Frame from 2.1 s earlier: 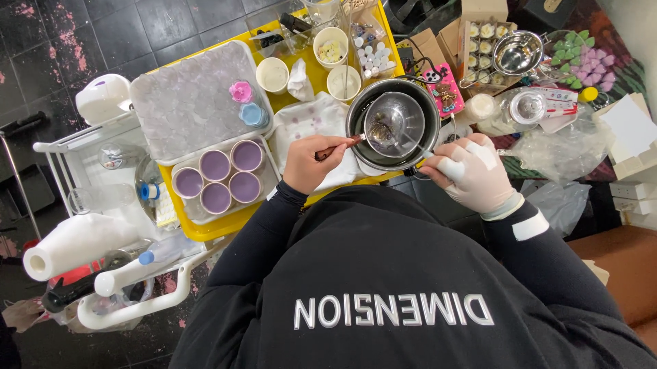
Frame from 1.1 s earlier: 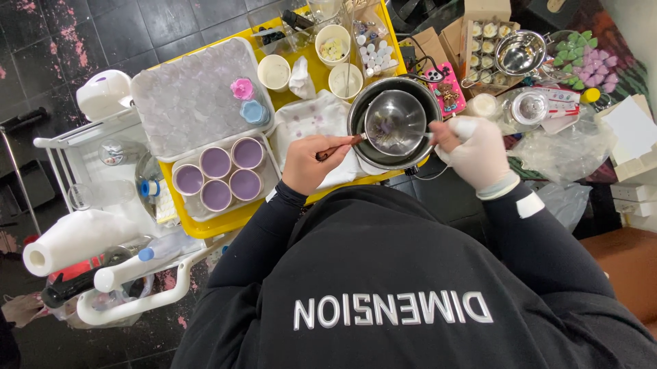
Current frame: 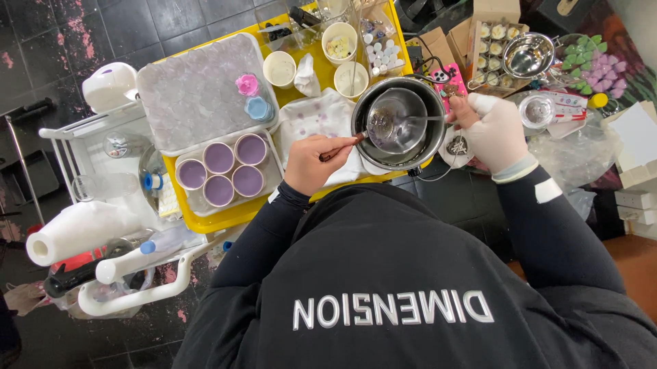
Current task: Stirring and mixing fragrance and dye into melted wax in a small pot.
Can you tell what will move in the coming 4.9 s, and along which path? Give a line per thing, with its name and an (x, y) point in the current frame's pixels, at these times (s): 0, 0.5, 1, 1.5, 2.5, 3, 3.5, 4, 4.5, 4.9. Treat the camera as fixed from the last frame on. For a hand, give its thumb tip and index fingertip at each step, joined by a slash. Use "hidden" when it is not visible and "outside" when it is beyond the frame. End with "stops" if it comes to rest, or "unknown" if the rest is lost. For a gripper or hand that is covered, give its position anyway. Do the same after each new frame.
thin metal stirring spoon: (422, 119) (415, 133) (422, 119) (415, 131) (415, 126) (418, 115) (418, 121) (421, 117) (419, 117) (415, 129)
right hand: (452, 101)/(448, 119) (434, 119)/(434, 138) (446, 102)/(445, 123) (430, 118)/(433, 134) (424, 118)/(430, 129) (433, 104)/(436, 114) (433, 107)/(435, 117) (439, 110)/(441, 119) (435, 106)/(438, 115) (433, 111)/(436, 122)

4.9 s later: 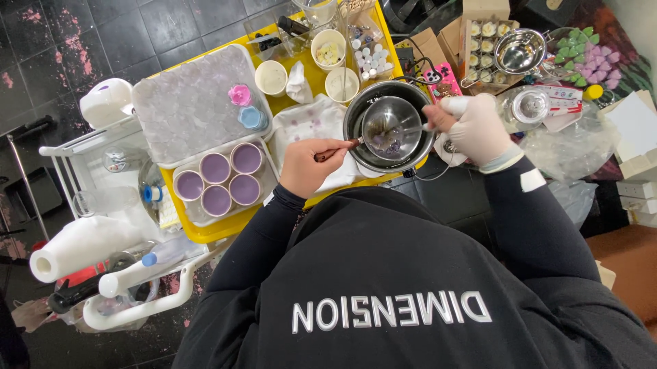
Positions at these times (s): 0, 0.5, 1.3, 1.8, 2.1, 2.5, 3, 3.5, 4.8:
thin metal stirring spoon: (410, 130) (414, 118) (413, 120) (409, 122) (411, 125) (402, 145) (405, 136) (403, 132) (385, 147)
right hand: (426, 111)/(429, 122) (436, 98)/(436, 111) (435, 99)/(436, 114) (426, 109)/(426, 111) (426, 112)/(435, 124) (406, 149)/(424, 149) (414, 135)/(435, 140) (416, 137)/(436, 142) (386, 154)/(405, 153)

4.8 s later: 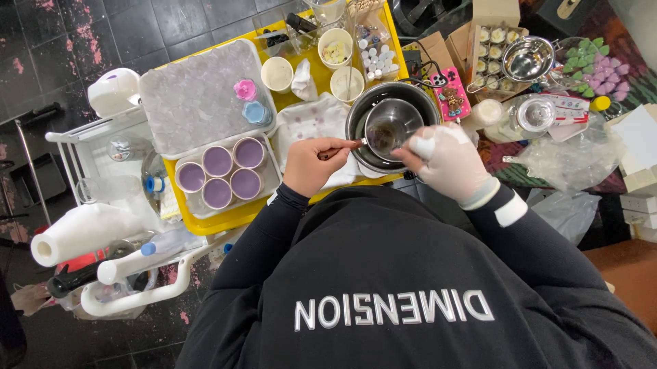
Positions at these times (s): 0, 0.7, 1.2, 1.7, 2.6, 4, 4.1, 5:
thin metal stirring spoon: (393, 150) (406, 144) (415, 131) (417, 136) (419, 132) (413, 136) (414, 141) (412, 148)
right hand: (394, 157)/(413, 156) (418, 146)/(433, 150) (432, 160)/(439, 154) (440, 145)/(442, 145) (439, 148)/(443, 143) (430, 169)/(434, 163) (429, 172)/(438, 167) (428, 155)/(449, 156)

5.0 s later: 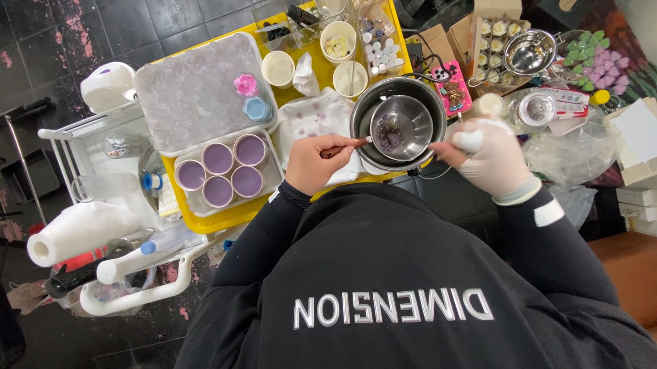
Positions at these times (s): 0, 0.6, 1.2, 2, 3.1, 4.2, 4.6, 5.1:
thin metal stirring spoon: (415, 146) (417, 143) (416, 149) (410, 152) (424, 135) (411, 138) (411, 136) (412, 128)
right hand: (431, 152)/(452, 153) (434, 150)/(457, 149) (436, 156)/(459, 156) (419, 170)/(431, 164) (442, 126)/(451, 138) (417, 146)/(431, 142) (421, 148)/(436, 147) (422, 132)/(446, 136)

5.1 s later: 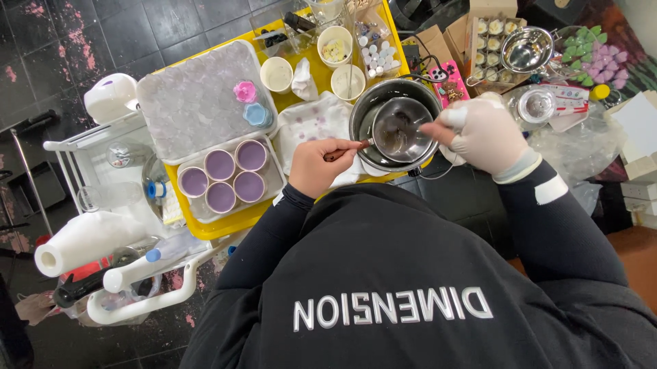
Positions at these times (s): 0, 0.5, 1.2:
thin metal stirring spoon: (412, 128) (419, 138) (420, 140)
right hand: (422, 132)/(446, 135) (431, 144)/(457, 146) (436, 139)/(448, 148)

